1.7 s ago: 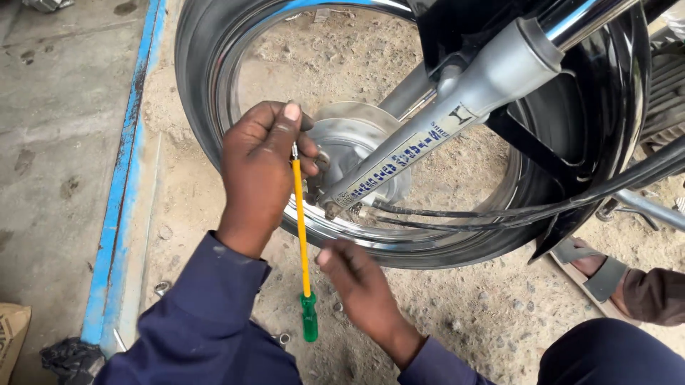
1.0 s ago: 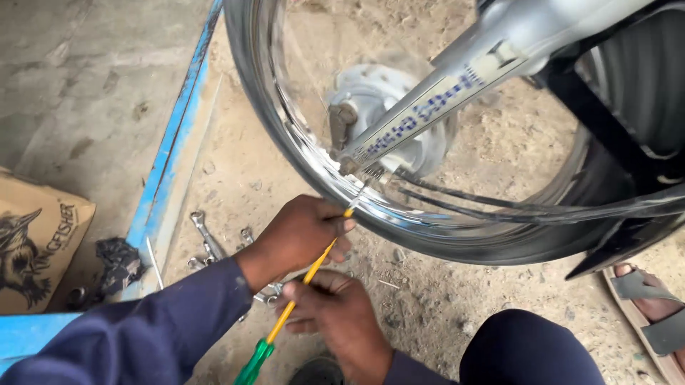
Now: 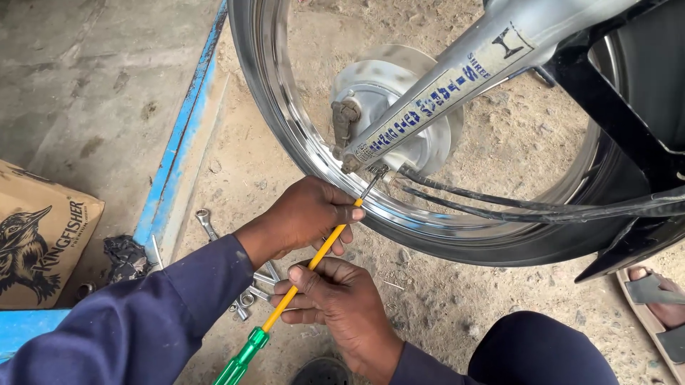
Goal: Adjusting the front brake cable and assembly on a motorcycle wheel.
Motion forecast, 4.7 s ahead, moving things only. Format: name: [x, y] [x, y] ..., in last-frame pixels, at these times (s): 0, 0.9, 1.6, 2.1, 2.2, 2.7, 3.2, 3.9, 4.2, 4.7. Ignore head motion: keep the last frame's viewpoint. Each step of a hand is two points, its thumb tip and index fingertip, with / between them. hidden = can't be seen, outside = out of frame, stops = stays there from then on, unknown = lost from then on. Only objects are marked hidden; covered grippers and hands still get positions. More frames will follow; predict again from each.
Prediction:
screwdriver with yellow shaft and green handle: [289, 295] [286, 288] [285, 286] [285, 285] [284, 285] [287, 286] [282, 271] [289, 287] [292, 282] [296, 282]
left hand: [361, 214]/[360, 215] [364, 209]/[360, 222] [361, 204]/[360, 218] [363, 205]/[360, 220] [363, 205]/[359, 220] [372, 220]/[356, 216] [369, 225]/[350, 220] [380, 218]/[356, 217] [363, 222]/[356, 224] [367, 228]/[357, 232]
right hand: [298, 269]/[289, 279] [295, 264]/[284, 272] [291, 263]/[286, 273] [291, 263]/[285, 273] [293, 261]/[285, 272] [298, 261]/[286, 272] [296, 260]/[284, 268] [292, 272]/[286, 272] [302, 264]/[287, 254] [296, 269]/[281, 256]

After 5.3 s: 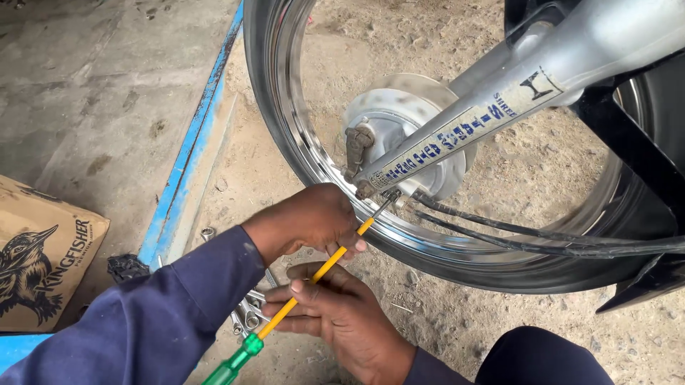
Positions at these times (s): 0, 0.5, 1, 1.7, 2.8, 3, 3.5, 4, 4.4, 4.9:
screwdriver with yellow shaft and green handle: [293, 301] [286, 295] [291, 299] [286, 302] [291, 298] [286, 295] [278, 289] [294, 301] [288, 293] [287, 291]
left hand: [364, 246]/[355, 245] [364, 244]/[353, 246] [369, 238]/[357, 239] [368, 252]/[347, 235] [370, 236]/[350, 226] [370, 222]/[363, 231] [368, 220]/[358, 225] [369, 234]/[353, 225] [368, 236]/[349, 223] [370, 230]/[356, 229]
right hand: [301, 283]/[290, 278] [295, 283]/[285, 273] [299, 283]/[287, 269] [292, 283]/[287, 288] [289, 276]/[285, 283] [289, 279]/[280, 265] [291, 276]/[287, 273] [293, 275]/[289, 277] [289, 272]/[285, 279] [301, 262]/[290, 266]

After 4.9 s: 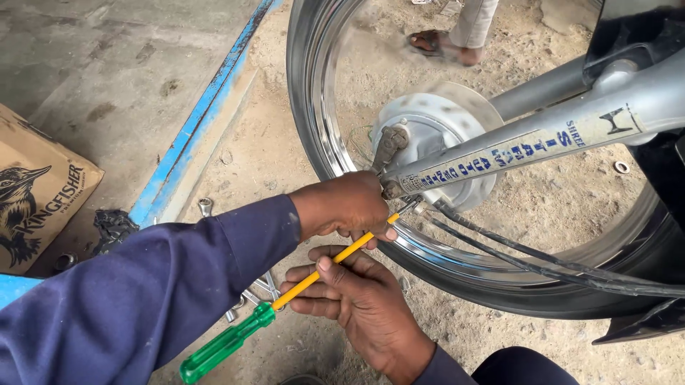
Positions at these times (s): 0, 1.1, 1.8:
screwdriver with yellow shaft and green handle: [302, 286] [305, 283] [286, 287]
left hand: [393, 239]/[376, 235] [396, 228]/[386, 239] [319, 248]/[311, 252]
right hand: [325, 259]/[309, 261] [328, 258]/[317, 258] [317, 322]/[332, 308]

